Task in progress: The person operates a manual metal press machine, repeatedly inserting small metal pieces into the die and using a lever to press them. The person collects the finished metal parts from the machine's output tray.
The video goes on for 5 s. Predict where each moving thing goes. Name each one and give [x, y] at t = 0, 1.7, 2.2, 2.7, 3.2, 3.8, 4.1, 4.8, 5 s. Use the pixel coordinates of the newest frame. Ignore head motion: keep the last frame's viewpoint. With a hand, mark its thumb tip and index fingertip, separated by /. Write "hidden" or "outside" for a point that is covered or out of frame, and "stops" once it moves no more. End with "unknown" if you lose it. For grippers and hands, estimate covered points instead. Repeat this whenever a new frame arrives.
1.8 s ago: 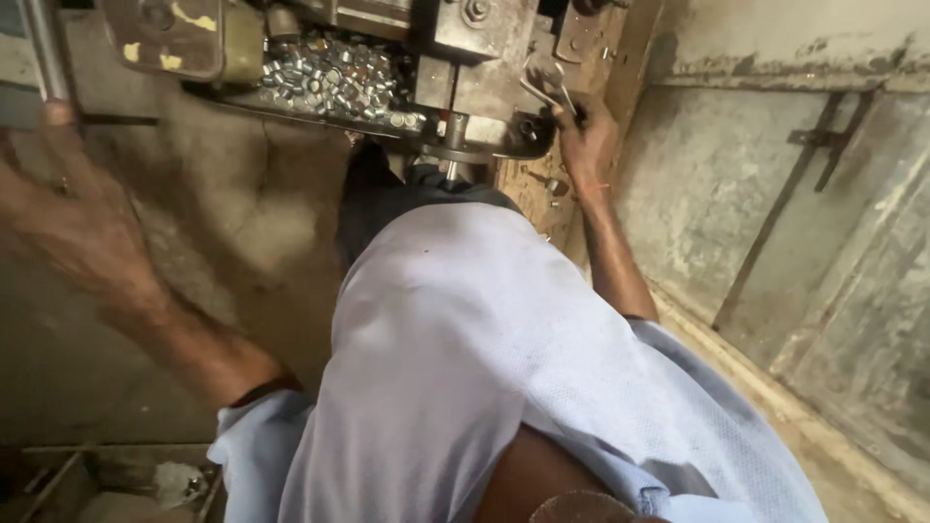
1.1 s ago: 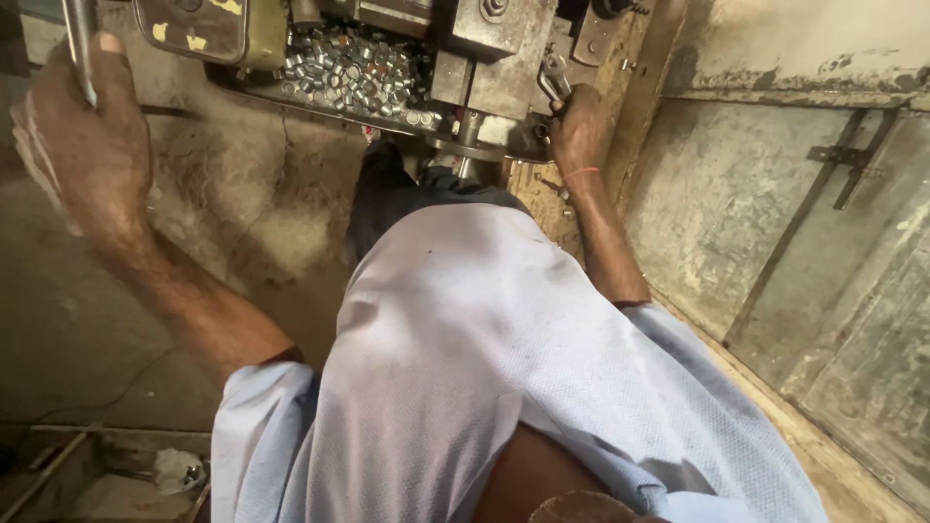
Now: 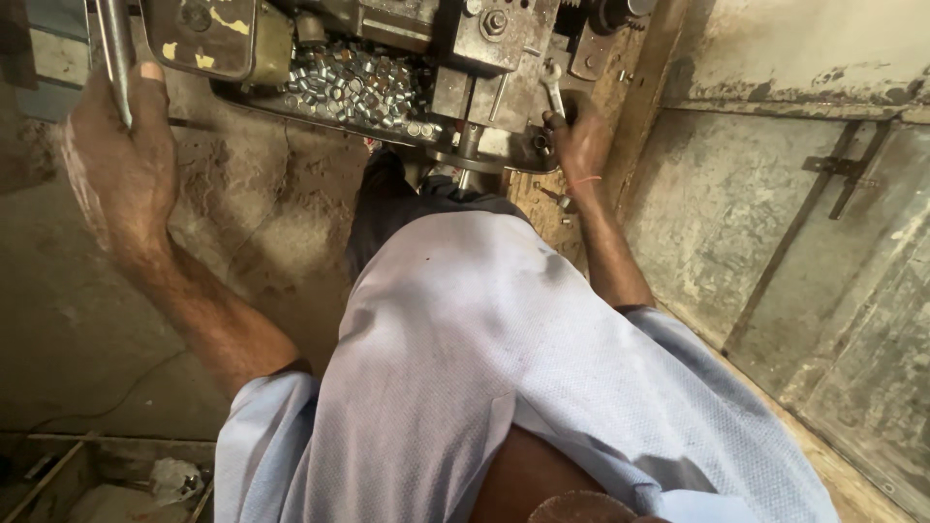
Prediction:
open-ended steel spanner: [555, 96] [586, 109] stops
long steel lever with flared knob: [116, 51] outside [50, 27] [270, 57] [331, 65] outside outside [392, 45] [392, 45]
steel lever with round hub: hidden [677, 28] [705, 46] [674, 150] [643, 163] [652, 163] [656, 155] [675, 126] [675, 126]
left hand: [146, 75]/[147, 108] [136, 59]/[153, 94] [137, 69]/[138, 55] [275, 111]/[254, 47] [306, 65]/[292, 26] [261, 94]/[251, 63] [230, 83]/[197, 44] outside outside
right hand: [553, 116]/[566, 97] outside [751, 58]/[783, 67] [669, 202]/[676, 218] [639, 165]/[652, 171] [646, 166]/[640, 200] [651, 169]/[655, 180] [573, 127]/[576, 119] [560, 133]/[558, 134]

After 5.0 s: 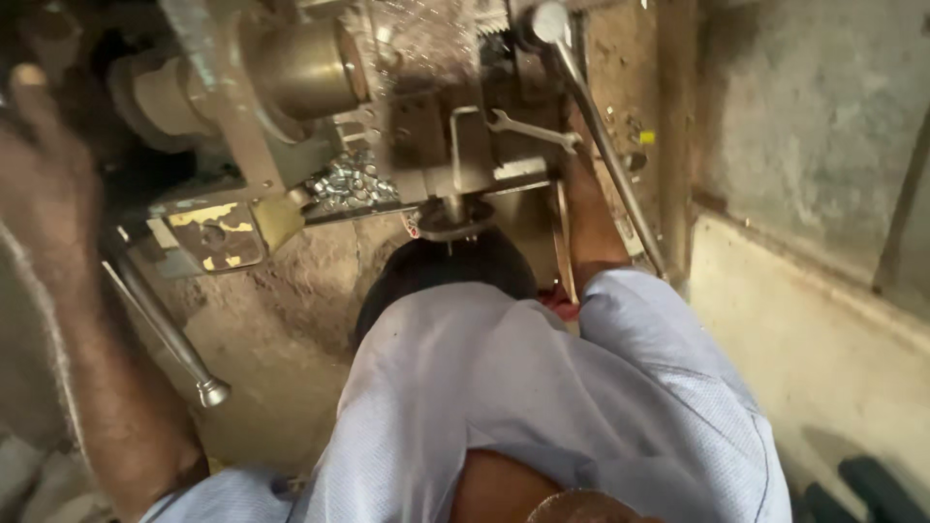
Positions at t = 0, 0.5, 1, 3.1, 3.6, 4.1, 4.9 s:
left hand: [32, 98]/[16, 90] [62, 86]/[18, 67] [75, 101]/[92, 113] [125, 120]/[21, 82] [114, 115]/[16, 72] [127, 116]/[25, 63] [111, 126]/[73, 109]
right hand: [551, 138]/[551, 139] [560, 124]/[563, 133] [569, 174]/[569, 190] unknown

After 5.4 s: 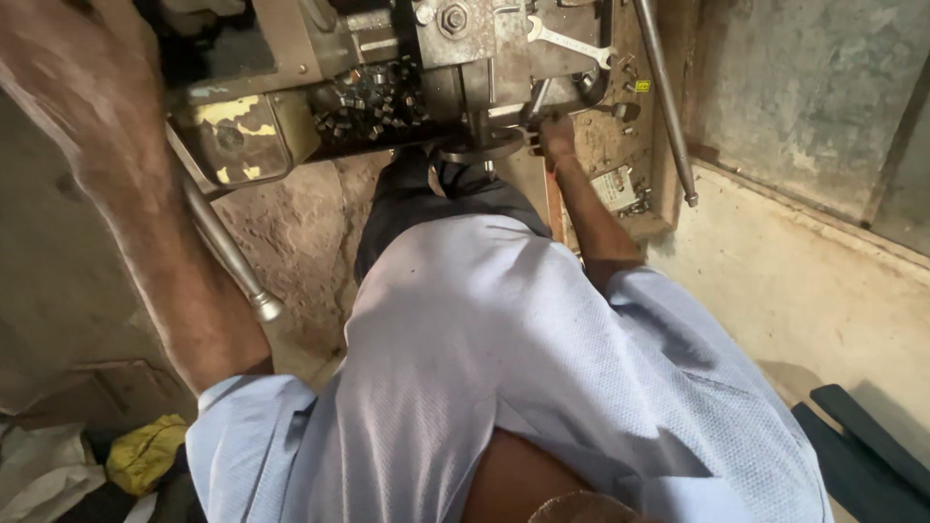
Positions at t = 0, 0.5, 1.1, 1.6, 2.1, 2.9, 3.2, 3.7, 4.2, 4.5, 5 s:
long steel lever with flared knob: [221, 240] [115, 142] [133, 168] [123, 119] [75, 67] [79, 85] [79, 83] [84, 76] [91, 72] [94, 70] [75, 69]
round metal handwheel: [481, 147] [466, 144] [475, 146] [470, 142] [464, 144] [464, 150] [462, 145] [457, 136] stops
short steel rod: [539, 99] [503, 106] stops
left hand: [100, 18]/outside [215, 245]/[151, 226] [213, 247]/[195, 241] [261, 244]/[200, 213] [245, 232]/[225, 223] [240, 231]/[226, 223] [245, 235]/[226, 225] [256, 232]/[235, 221] [261, 230]/[235, 217] [260, 227]/[233, 214] [257, 227]/[228, 212]
right hand: [534, 113]/[531, 113] [475, 164]/[468, 154] [445, 156]/[455, 155] [438, 121]/[436, 123] [468, 120]/[453, 113] [462, 122]/[446, 121] [468, 158]/[462, 167] outside outside outside outside

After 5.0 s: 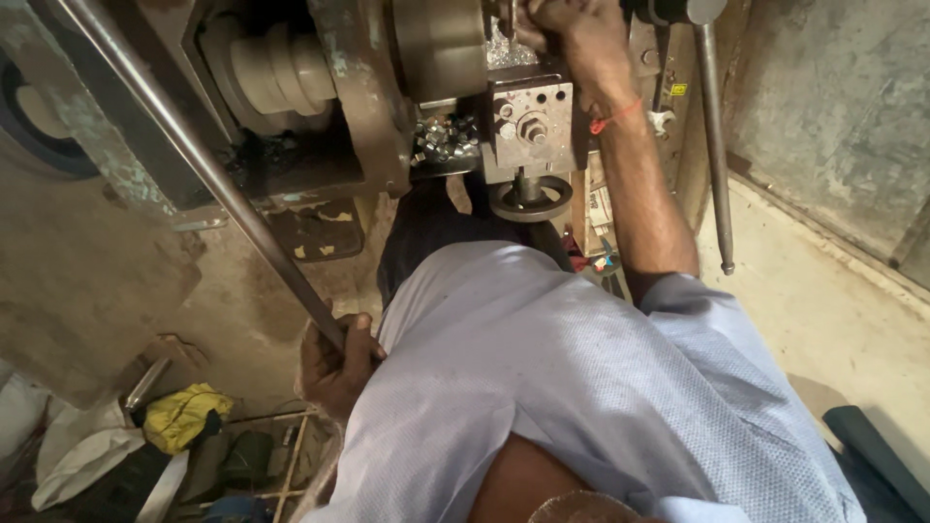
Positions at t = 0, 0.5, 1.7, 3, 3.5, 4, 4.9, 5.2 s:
long steel lever with flared knob: [206, 167] [209, 169] [209, 184] [183, 259] [194, 282] [198, 273] [171, 224] [194, 220]
steel lever with round hub: [716, 145] [716, 145] [716, 145] [686, 100] [692, 74] [688, 70] [681, 96] [685, 98]
left hand: [361, 318]/[334, 300] [360, 319]/[332, 302] [346, 309]/[318, 291] [203, 337]/[188, 341] [183, 345]/[188, 345] [183, 350]/[199, 339] [179, 351]/[213, 345] [210, 346]/[236, 343]
right hand: [550, 14]/[543, 14] [616, 54]/[611, 42] [547, 217]/[549, 214] [664, 144]/[677, 163] [664, 141]/[677, 164] [659, 138]/[666, 160] [663, 139]/[687, 157] [670, 143]/[680, 159]

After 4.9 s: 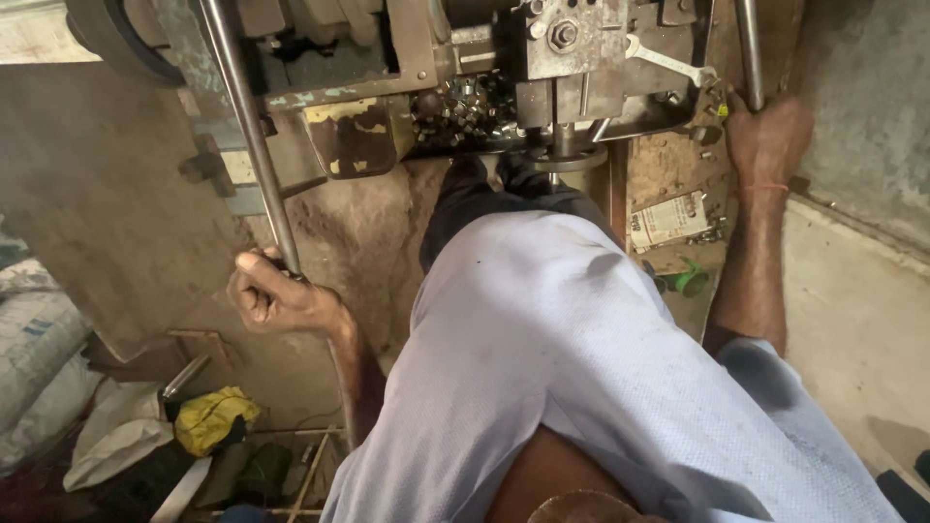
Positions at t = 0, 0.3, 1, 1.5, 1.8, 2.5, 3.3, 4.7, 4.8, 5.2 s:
long steel lever with flared knob: [250, 131] [270, 130] [295, 110] [330, 88] [341, 89] [300, 138] [262, 169] [238, 105] stops
steel lever with round hub: [750, 55] [753, 60] [768, 68] [796, 73] [810, 72] [779, 69] [793, 107] stops
round metal handwheel: [565, 157] [565, 157] [565, 157] [565, 157] [565, 157] [565, 157] [577, 171] [592, 158] stops
left hand: [243, 256]/[273, 263] [272, 256]/[295, 263] [315, 257]/[330, 264] [372, 245]/[371, 248] [371, 246]/[373, 248] [306, 274]/[330, 269] [239, 292]/[260, 286] [247, 270]/[247, 269] [241, 268]/[245, 265] [219, 280]/[237, 275]
right hand: [732, 98]/[759, 118] [739, 105]/[750, 123] [754, 109]/[778, 126] [786, 103]/[795, 112] [795, 100]/[791, 114] [761, 106]/[786, 119] [538, 193]/[541, 184] [556, 202]/[542, 204] [610, 196]/[594, 198] [601, 208]/[590, 204]

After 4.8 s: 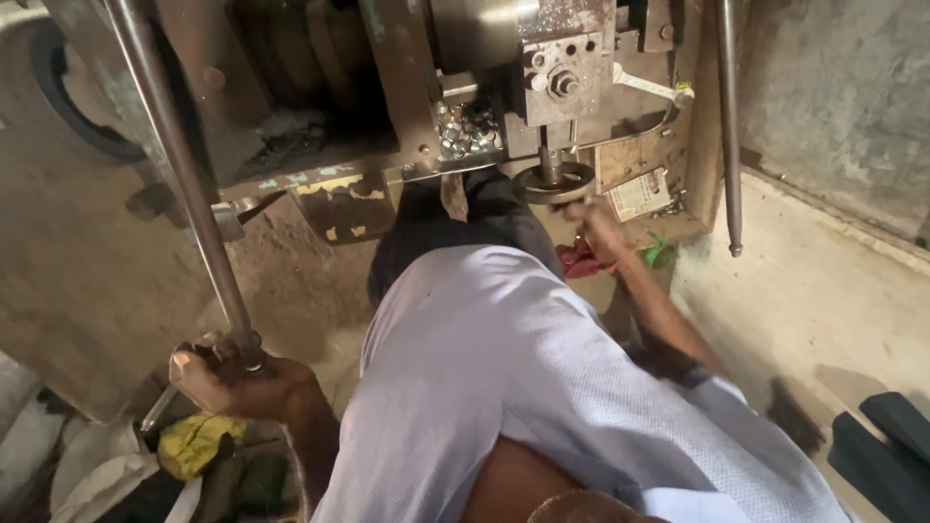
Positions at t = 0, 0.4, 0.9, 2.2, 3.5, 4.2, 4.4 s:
long steel lever with flared knob: [186, 177] [190, 177] [191, 170] [123, 153] [128, 154] [135, 155] [137, 153]
round metal handwheel: [554, 182] [557, 183] [563, 181] [566, 178] [574, 173] [571, 182] [570, 182]
left hand: [210, 348]/[213, 342] [188, 360]/[206, 350] [169, 370]/[180, 356] [63, 388]/[70, 366] [77, 380]/[71, 358] [70, 378]/[76, 359] [76, 384]/[81, 357]
right hand: [573, 209]/[558, 211] [565, 221]/[554, 217] [523, 175]/[525, 167] [512, 196]/[507, 208] [613, 188]/[586, 196] [589, 191]/[585, 190] [580, 182]/[576, 182]

